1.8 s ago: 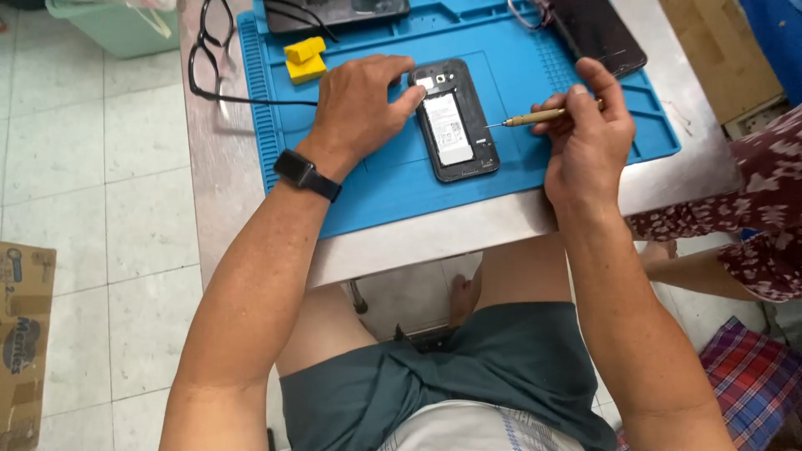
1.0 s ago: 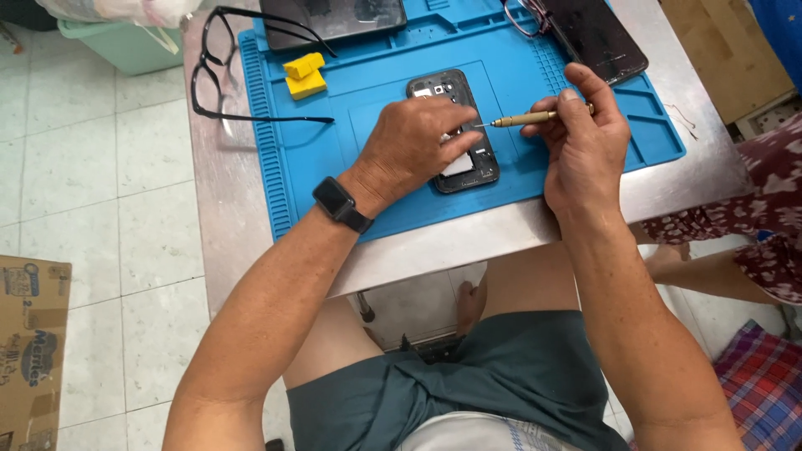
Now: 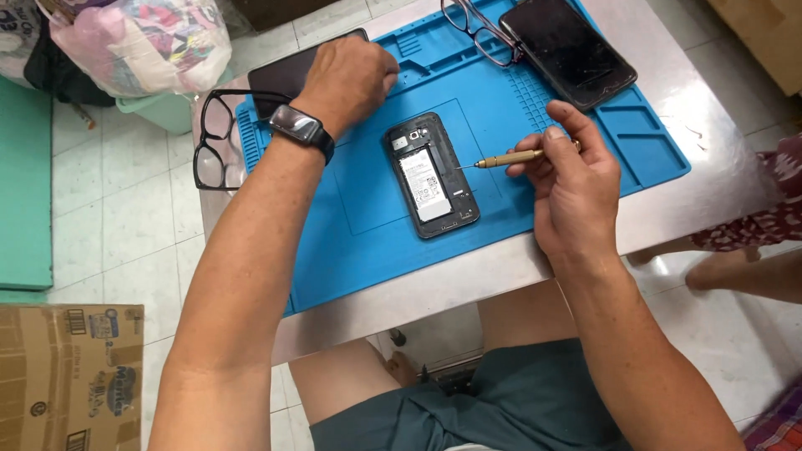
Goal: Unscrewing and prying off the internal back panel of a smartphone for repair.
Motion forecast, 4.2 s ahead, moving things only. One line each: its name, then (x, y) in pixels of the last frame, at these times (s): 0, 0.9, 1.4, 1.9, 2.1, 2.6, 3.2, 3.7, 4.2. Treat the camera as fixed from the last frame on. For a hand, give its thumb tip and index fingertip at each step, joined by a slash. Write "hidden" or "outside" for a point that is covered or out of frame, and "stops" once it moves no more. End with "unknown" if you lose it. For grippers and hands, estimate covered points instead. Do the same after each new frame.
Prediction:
gold precision screwdriver: (518, 157) (510, 153) hidden hidden hidden (542, 169) (523, 190) (522, 203) (520, 203)
left hand: (394, 74)/(378, 89) (384, 135)/(391, 127) (377, 134)/(387, 124) (374, 133)/(386, 123) (371, 135)/(385, 123) (369, 140)/(383, 128) (368, 146)/(384, 136) (372, 146)/(384, 134) (393, 155)/(387, 124)

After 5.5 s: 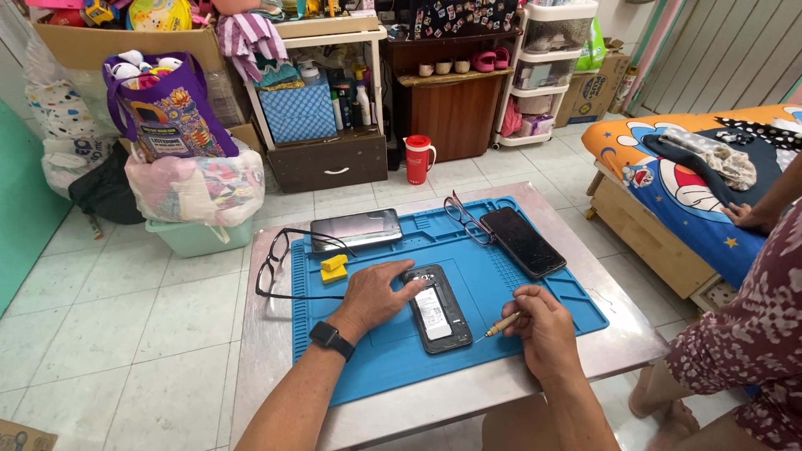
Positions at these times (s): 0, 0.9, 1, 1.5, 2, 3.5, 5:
left hand: (423, 284)/(412, 262) (422, 284)/(412, 263) (423, 284)/(413, 263) (423, 284)/(413, 263) (422, 285)/(412, 264) (426, 276)/(403, 256) (414, 266)/(394, 258)

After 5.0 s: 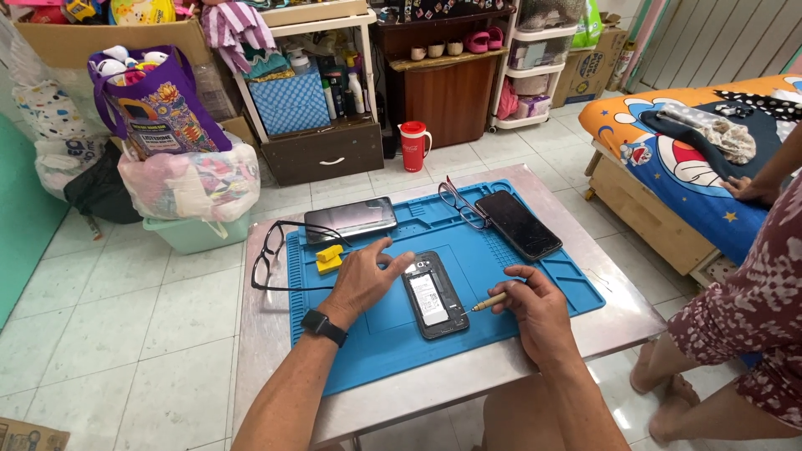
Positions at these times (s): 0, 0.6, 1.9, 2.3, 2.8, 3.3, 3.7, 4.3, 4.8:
gold precision screwdriver: (493, 301) (495, 299) (495, 301) (496, 301) (501, 290) (490, 291) (480, 296) (464, 304) (464, 302)
left hand: (409, 252)/(390, 246) (404, 246)/(390, 247) (405, 246)/(382, 239) (404, 248)/(384, 240) (400, 248)/(392, 242) (403, 255)/(403, 259) (405, 256)/(404, 259) (404, 254)/(400, 267) (405, 256)/(403, 261)
right hand: (509, 284)/(506, 268) (513, 286)/(509, 264) (515, 286)/(511, 265) (516, 286)/(512, 266) (521, 278)/(521, 256) (504, 263)/(494, 249) (487, 269)/(474, 258) (466, 282)/(454, 262) (457, 273)/(450, 264)

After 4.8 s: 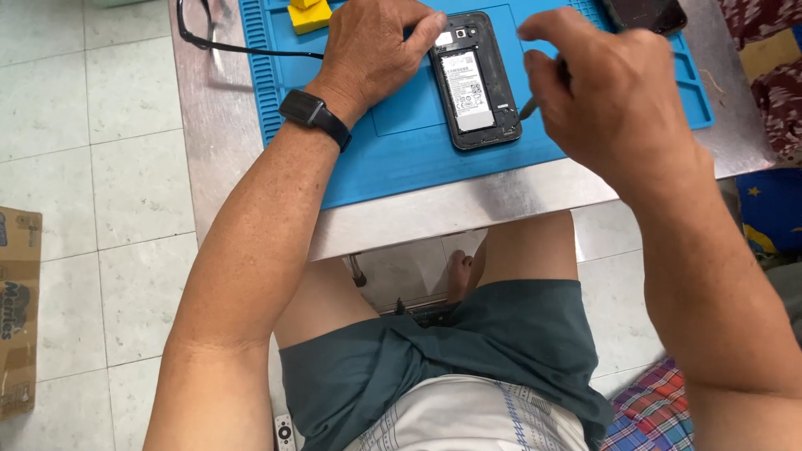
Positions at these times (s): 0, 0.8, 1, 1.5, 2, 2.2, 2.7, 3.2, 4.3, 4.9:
gold precision screwdriver: (533, 104) (528, 106) hidden hidden hidden hidden hidden (561, 75) stops
left hand: (440, 16)/(431, 28) (431, 25)/(411, 41) (438, 17)/(427, 33) (437, 15)/(434, 34) (436, 11)/(432, 34) (437, 12)/(432, 33) (435, 10)/(433, 33) (438, 10)/(433, 10) (442, 21)/(434, 17) (441, 21)/(434, 21)
right hand: (535, 51)/(527, 32) (530, 84)/(524, 47) (525, 78)/(509, 25) (539, 81)/(511, 36) (545, 86)/(526, 24) (539, 87)/(514, 32) (533, 94)/(501, 29) (521, 86)/(546, 10) (537, 72)/(534, 32) (552, 90)/(531, 28)

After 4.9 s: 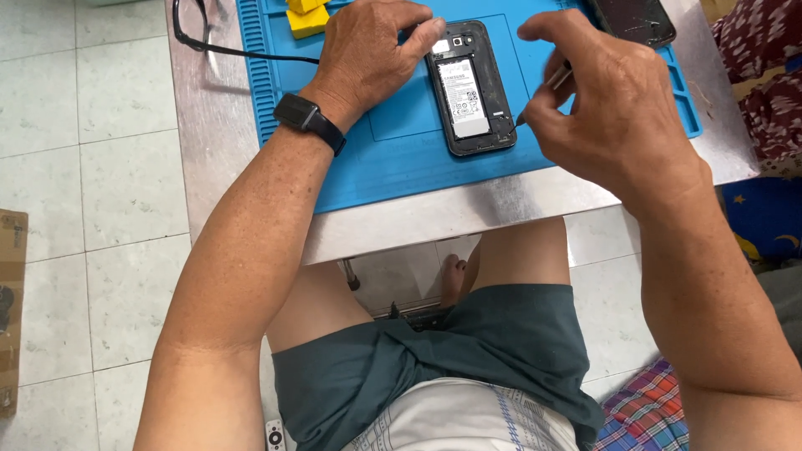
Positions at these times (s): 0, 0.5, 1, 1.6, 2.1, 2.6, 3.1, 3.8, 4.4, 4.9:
gold precision screwdriver: (553, 83) (555, 84) (562, 90) (566, 93) (567, 93) (567, 93) outside outside outside outside
left hand: (438, 23)/(430, 23) (439, 22)/(431, 29) (439, 23)/(430, 28) (438, 22)/(432, 27) (438, 22)/(431, 26) (438, 22)/(431, 24) (423, 11)/(400, 44) outside outside outside
right hand: (548, 95)/(529, 32) (536, 74)/(526, 46) (568, 74)/(555, 21) (573, 73)/(564, 31) (574, 77)/(564, 35) (577, 73)/(567, 31) outside outside outside outside

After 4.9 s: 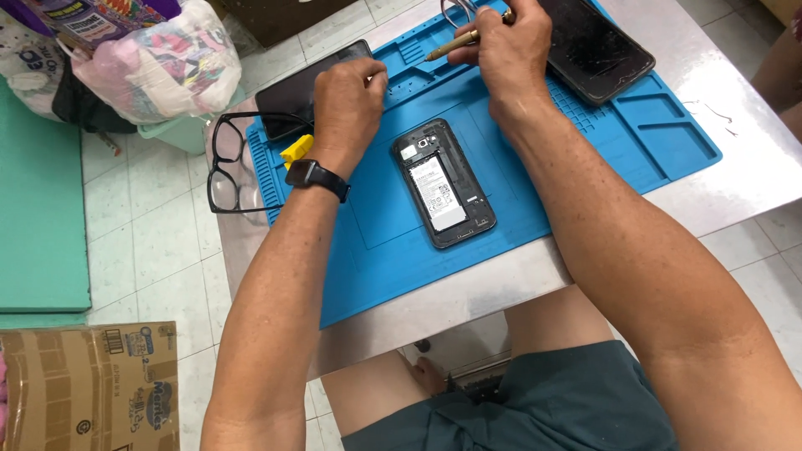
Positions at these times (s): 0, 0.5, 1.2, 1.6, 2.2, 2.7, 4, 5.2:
gold precision screwdriver: (461, 40) (463, 40) (511, 161) (481, 171) (460, 198) (466, 186) (465, 174) (467, 182)
left hand: (384, 71)/(389, 74) (365, 54)/(387, 73) (382, 128)/(383, 128) (386, 128)/(392, 135) (385, 128)/(392, 135) (388, 127)/(394, 132) stops
right hand: (483, 13)/outside (491, 9)/outside (533, 104)/(516, 80) (492, 130)/(483, 102) (465, 173)/(450, 145) (456, 146)/(440, 132) (466, 170)/(421, 133) (472, 160)/(432, 127)

